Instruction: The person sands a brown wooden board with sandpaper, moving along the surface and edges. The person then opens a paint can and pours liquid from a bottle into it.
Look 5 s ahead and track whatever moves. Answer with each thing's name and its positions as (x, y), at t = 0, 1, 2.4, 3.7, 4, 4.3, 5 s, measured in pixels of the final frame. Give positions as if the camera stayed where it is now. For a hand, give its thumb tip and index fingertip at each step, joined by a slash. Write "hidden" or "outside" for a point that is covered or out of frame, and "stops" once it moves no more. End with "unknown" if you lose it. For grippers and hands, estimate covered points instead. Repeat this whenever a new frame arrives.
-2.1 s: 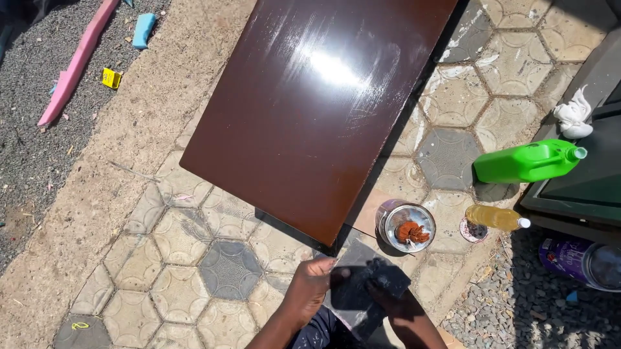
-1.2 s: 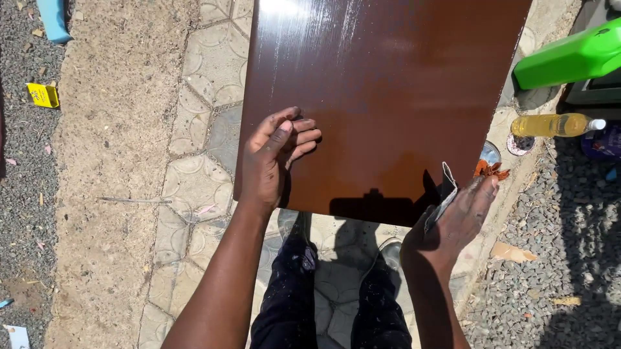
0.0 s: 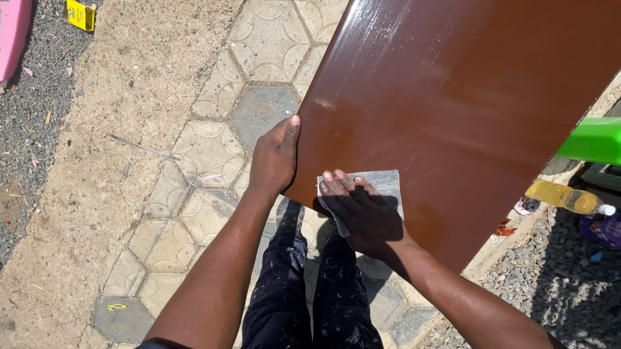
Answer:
folded grey sandpaper with pink backing: (367, 201) (407, 64) (348, 207) (323, 174) (334, 125) (352, 91) (391, 88)
left hand: (294, 112)/(313, 126) (260, 122)/(290, 132) (283, 119)/(291, 149) (264, 119)/(291, 136) (261, 126)/(288, 136) (261, 130)/(288, 135) (288, 125)/(286, 148)
right hand: (331, 222)/(319, 190) (361, 76)/(367, 28) (371, 201)/(382, 171) (299, 215)/(284, 177) (292, 157)/(300, 115) (308, 132)/(314, 91) (342, 108)/(361, 69)

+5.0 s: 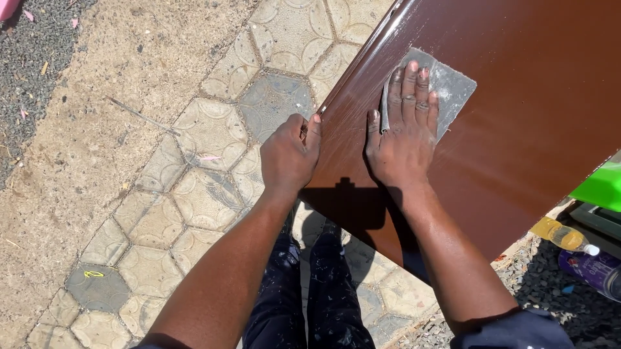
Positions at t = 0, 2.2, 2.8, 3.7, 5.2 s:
folded grey sandpaper with pink backing: (427, 97) (555, 310) (467, 251) (436, 225) (534, 183)
left hand: (314, 119)/(306, 142) (470, 278)/(482, 237) (395, 101)/(348, 66) (401, 121)/(355, 74) (338, 126)/(322, 117)
right hand: (372, 110)/(398, 73) (554, 334)/(541, 330) (421, 264)/(443, 232) (384, 234)/(408, 203) (493, 184)/(526, 163)

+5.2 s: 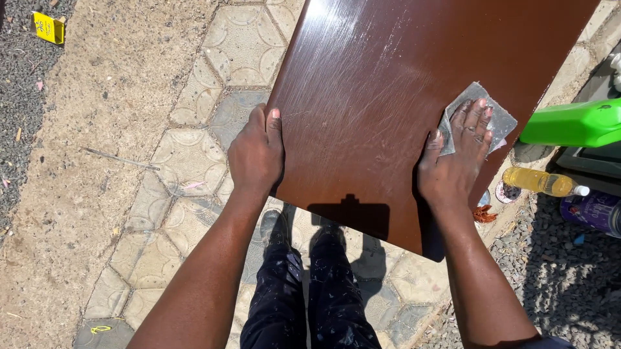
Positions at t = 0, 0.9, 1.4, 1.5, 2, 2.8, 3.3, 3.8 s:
folded grey sandpaper with pink backing: (475, 122) (316, 134) (290, 150) (316, 101) (329, 51) (374, 158) (416, 182) (474, 183)
left hand: (276, 113)/(265, 111) (233, 125)/(259, 131) (228, 123)/(254, 134) (233, 123)/(255, 144) (236, 129)/(258, 142) (287, 121)/(250, 101) (281, 117)/(259, 111) (268, 115)/(258, 133)
right hand: (438, 133)/(465, 106) (284, 167)/(288, 126) (263, 181)/(259, 143) (283, 132)/(289, 92) (287, 83)/(302, 38) (333, 183)/(349, 148) (376, 197)/(403, 168) (453, 181)/(496, 185)

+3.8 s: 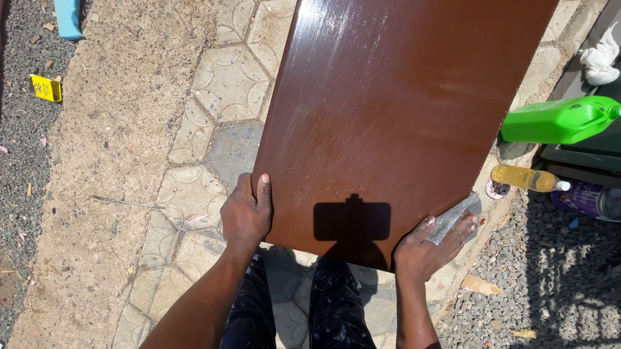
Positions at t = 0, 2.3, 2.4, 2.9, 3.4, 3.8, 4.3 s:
folded grey sandpaper with pink backing: (454, 219) outside outside (227, 19) outside (308, 101) outside
left hand: (264, 178)/(257, 189) outside outside outside outside outside outside
right hand: (435, 220)/(474, 219) outside outside (196, 20)/(231, 22) outside (326, 65)/(339, 101) outside

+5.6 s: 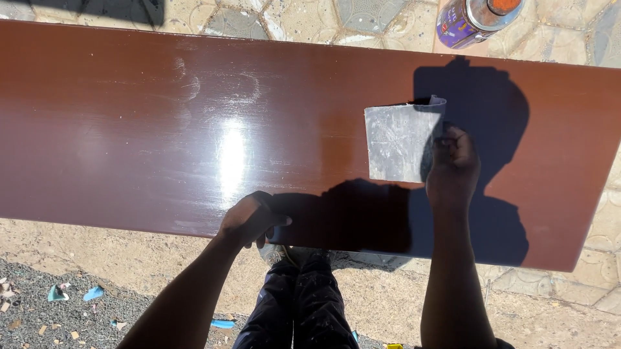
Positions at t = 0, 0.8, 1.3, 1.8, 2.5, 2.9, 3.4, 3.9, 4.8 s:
folded grey sandpaper with pink backing: (403, 142) (382, 130) (450, 95) (535, 104) (480, 154) (372, 174) (133, 176) (133, 167) (96, 135)
left hand: (286, 223)/(280, 222) (285, 224)/(277, 220) (286, 220)/(275, 224) (285, 218)/(286, 212) (285, 216)/(268, 231) (132, 195)/(135, 216) (58, 219)/(78, 226) outside/(39, 210) (35, 186)/(56, 201)
right hand: (442, 143)/(443, 131) (360, 147)/(377, 114) (399, 92)/(436, 72) (498, 81)/(537, 71) (460, 140)/(496, 134) (350, 176)/(384, 169) (119, 199)/(118, 167) (119, 196)/(117, 169) (93, 156)/(73, 125)

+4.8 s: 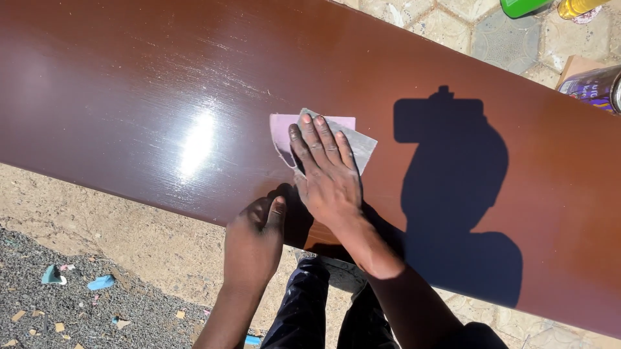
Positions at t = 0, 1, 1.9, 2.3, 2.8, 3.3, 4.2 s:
folded grey sandpaper with pink backing: (323, 143) (473, 102) (345, 112) (434, 180) (224, 176) (84, 134) (109, 195)
left hand: (277, 199)/(282, 218) (302, 180)/(275, 155) (290, 196)/(254, 168) (124, 164)/(71, 162) (21, 164)/(52, 168) (1, 186)/(59, 184) (99, 206)/(108, 205)
right hand: (301, 165)/(305, 127) (436, 93)/(474, 79) (322, 142)/(324, 102) (412, 184)/(443, 176) (204, 198)/(224, 168) (24, 145)/(23, 100) (104, 197)/(113, 189)

